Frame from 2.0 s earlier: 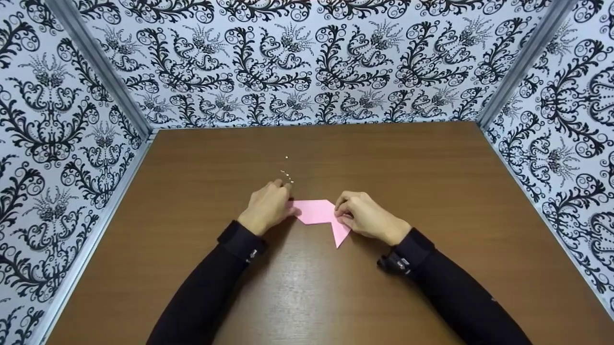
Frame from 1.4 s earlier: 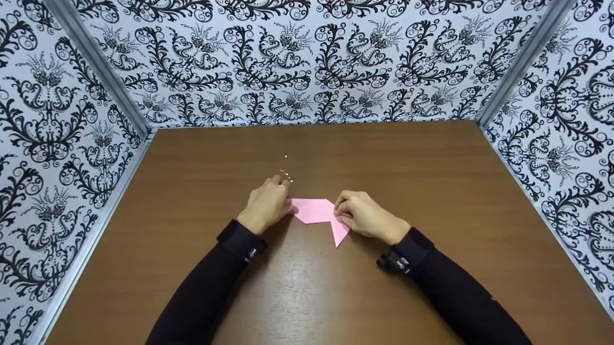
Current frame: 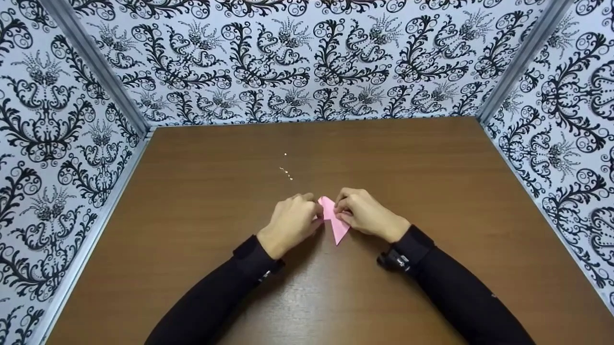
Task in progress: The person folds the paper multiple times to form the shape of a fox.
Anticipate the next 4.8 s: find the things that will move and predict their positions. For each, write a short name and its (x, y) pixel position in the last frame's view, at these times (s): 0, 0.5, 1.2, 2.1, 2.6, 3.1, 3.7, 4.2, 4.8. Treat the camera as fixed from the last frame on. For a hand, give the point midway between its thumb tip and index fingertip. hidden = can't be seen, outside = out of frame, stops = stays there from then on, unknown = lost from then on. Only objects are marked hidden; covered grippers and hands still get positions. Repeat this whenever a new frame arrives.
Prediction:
left hand: (323, 221) (327, 226) (330, 230) (329, 232) (327, 237) stops

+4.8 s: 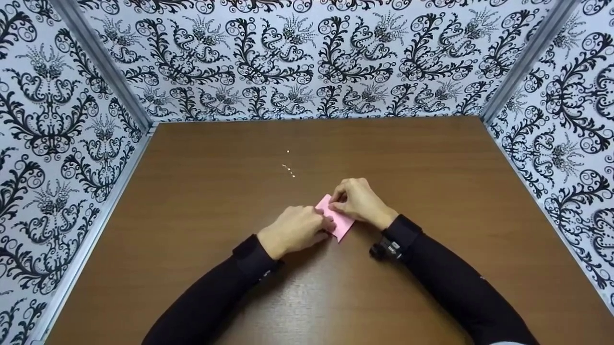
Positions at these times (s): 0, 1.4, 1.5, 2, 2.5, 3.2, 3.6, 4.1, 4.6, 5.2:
left hand: (331, 238) (324, 212) (323, 214) (319, 217) (317, 221) (313, 227) (309, 233) (309, 232) (330, 239) (333, 244)

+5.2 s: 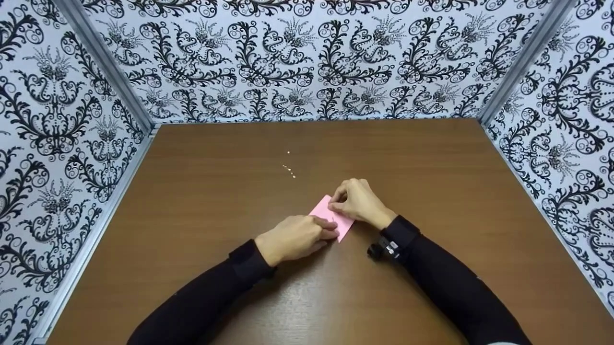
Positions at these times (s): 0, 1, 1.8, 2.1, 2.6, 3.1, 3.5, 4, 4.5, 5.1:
pink origami paper: (333, 217) (335, 214) (335, 213) (336, 211) (337, 200) (338, 182) (337, 172) (328, 172) (327, 188) (328, 196)
left hand: (333, 243) (334, 239) (334, 240) (333, 237) (324, 211) (314, 197) (308, 192) (302, 188) (303, 188) (306, 192)
right hand: (331, 209) (329, 197) (330, 196) (332, 194) (337, 180) (342, 164) (343, 161) (337, 173) (333, 202) (335, 219)

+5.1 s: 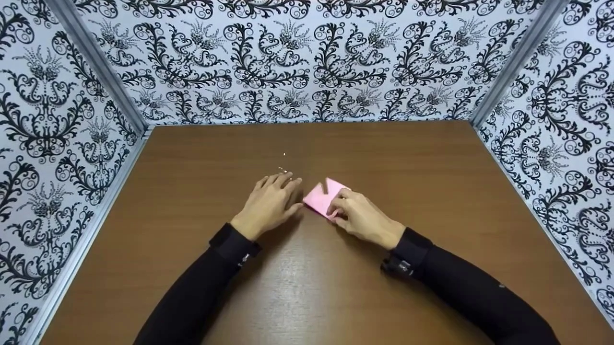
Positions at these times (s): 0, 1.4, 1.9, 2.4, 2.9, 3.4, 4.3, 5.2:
left hand: (303, 194) (327, 227) (326, 229) (327, 230) (325, 229) (326, 230) (325, 229) (319, 222)
right hand: (332, 220) (338, 203) (337, 205) (334, 214) (339, 206) (347, 194) (333, 207) (333, 208)

